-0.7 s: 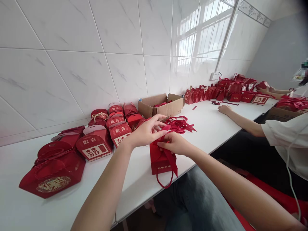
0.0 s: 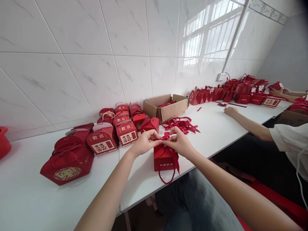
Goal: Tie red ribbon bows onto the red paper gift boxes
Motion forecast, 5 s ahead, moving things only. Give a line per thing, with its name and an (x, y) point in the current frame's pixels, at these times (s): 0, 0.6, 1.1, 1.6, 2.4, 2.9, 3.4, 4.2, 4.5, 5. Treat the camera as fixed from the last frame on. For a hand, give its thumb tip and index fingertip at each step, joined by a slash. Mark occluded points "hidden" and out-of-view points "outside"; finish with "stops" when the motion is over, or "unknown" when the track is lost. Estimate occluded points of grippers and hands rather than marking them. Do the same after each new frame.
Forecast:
red satin ribbon bow: (165, 140) (164, 141) (163, 142) (163, 142) (164, 141) (163, 142) (164, 142) (164, 145) stops
left hand: (164, 141)/(159, 141) (162, 141)/(157, 142) (163, 143)/(157, 144) (159, 142)/(157, 144) (161, 145)/(162, 144) stops
right hand: (163, 142)/(171, 136) (162, 143)/(165, 141) (163, 144)/(162, 144) (165, 142)/(164, 144) (164, 140)/(161, 145) (167, 146)/(163, 150) (173, 149)/(168, 148) (166, 161)/(162, 161) (179, 162)/(170, 163) (168, 144)/(163, 141)

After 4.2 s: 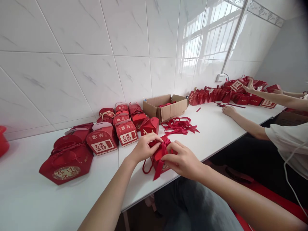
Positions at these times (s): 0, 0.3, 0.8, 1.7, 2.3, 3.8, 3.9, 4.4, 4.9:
left hand: (159, 143)/(163, 144) (159, 145)/(162, 145) (159, 145)/(161, 144) (160, 143)/(160, 144) (162, 145)/(155, 145) (165, 148)/(157, 147) (163, 144)/(157, 148) (161, 142)/(153, 146) (161, 143)/(154, 146)
right hand: (165, 160)/(161, 160) (178, 161)/(169, 162) (167, 143)/(162, 140) (172, 142)/(170, 141) (173, 142)/(172, 139) (170, 142)/(168, 139) (167, 142)/(167, 142) (162, 146)/(164, 150) (167, 144)/(168, 144)

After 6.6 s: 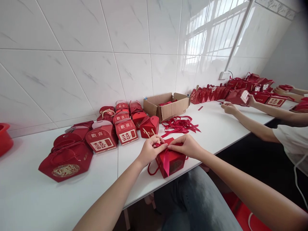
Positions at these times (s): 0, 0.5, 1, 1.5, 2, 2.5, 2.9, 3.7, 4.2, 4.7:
red gift box with gold emblem and loop handle: (170, 160) (171, 160) (170, 160) (170, 159) (170, 159) (176, 157) (228, 111) stops
red satin ribbon bow: (167, 148) (166, 146) (167, 146) (168, 146) (168, 146) (175, 147) (230, 105) stops
red gift box with double happiness label: hidden (48, 193) (48, 193) (48, 193) (48, 193) (48, 193) (48, 193) (48, 193) (48, 193) (83, 189)
right hand: (168, 146)/(167, 149) (170, 145)/(169, 147) (176, 133)/(173, 133) (193, 139)/(190, 148) (186, 156)/(190, 144) (176, 167)/(188, 148) (196, 145)/(212, 140) outside unknown

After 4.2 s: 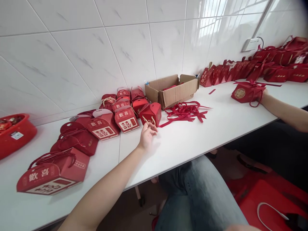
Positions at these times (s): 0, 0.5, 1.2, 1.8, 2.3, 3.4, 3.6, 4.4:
red gift box with double happiness label: (55, 172) (91, 173) (114, 174) (152, 134) stops
red gift box with gold emblem and cord: (77, 143) (77, 143) (77, 143) (77, 143) (77, 146) (129, 137) stops
red gift box with gold emblem and rounded flaps: (77, 126) (77, 126) (77, 126) (77, 126) (77, 126) (77, 126) (82, 132) (81, 163)

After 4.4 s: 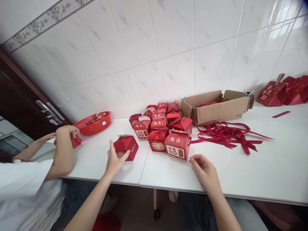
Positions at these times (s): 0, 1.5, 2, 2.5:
red gift box with gold emblem and rounded flaps: (126, 148) (141, 140) stops
left hand: (129, 151)/(110, 140) (136, 124)/(127, 119) (135, 127)/(127, 123) unknown

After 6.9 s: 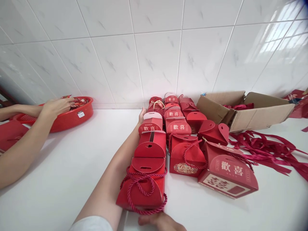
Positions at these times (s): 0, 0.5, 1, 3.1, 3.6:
red gift box with double happiness label: (228, 172) (228, 172) (228, 172) (227, 163) (233, 164)

